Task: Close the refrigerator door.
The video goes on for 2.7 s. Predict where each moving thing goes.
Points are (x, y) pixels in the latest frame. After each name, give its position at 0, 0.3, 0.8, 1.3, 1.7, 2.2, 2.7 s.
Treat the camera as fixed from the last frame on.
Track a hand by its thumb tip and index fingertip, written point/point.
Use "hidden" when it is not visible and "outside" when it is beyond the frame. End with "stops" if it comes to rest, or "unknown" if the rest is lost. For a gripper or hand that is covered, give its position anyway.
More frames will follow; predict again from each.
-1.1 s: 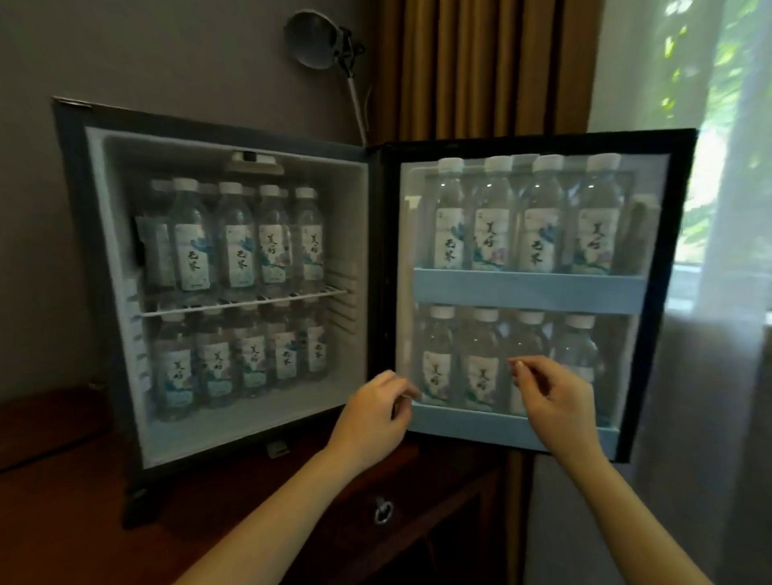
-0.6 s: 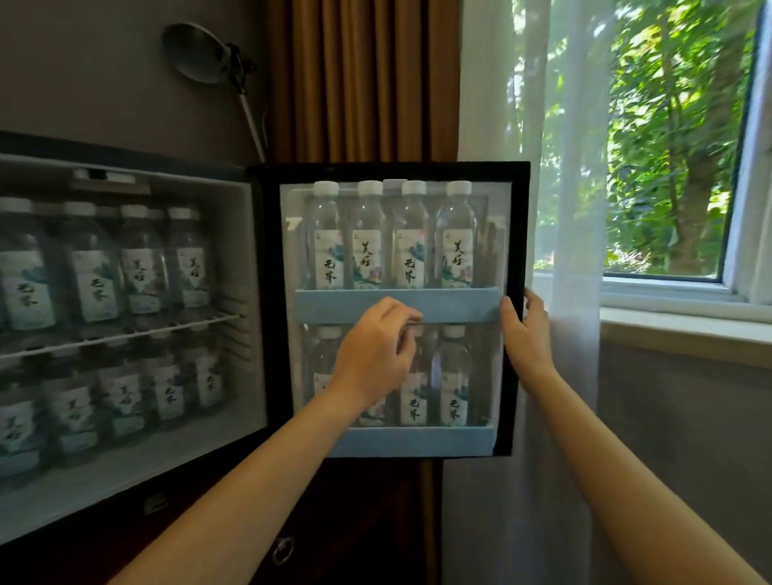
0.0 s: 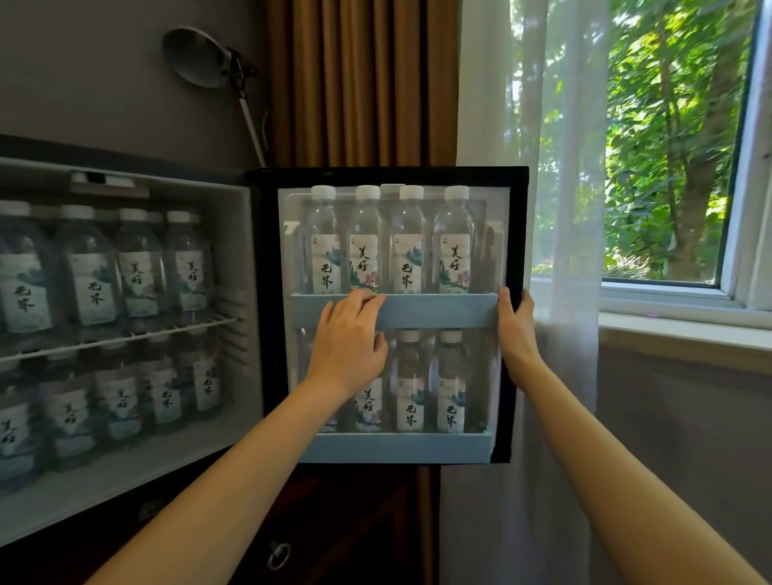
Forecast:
dark gray mini refrigerator door: (393, 314) (392, 317) (386, 338) (309, 359) (101, 387) (74, 370) (97, 350)
left hand: (381, 330)/(379, 291) (403, 314)/(395, 282) (349, 304)/(342, 307) (174, 280)/(186, 265) outside outside outside
right hand: (503, 286)/(522, 286) (522, 290)/(536, 291) (544, 250)/(559, 225) (402, 240)/(410, 184) (125, 309)/(144, 239) outside outside

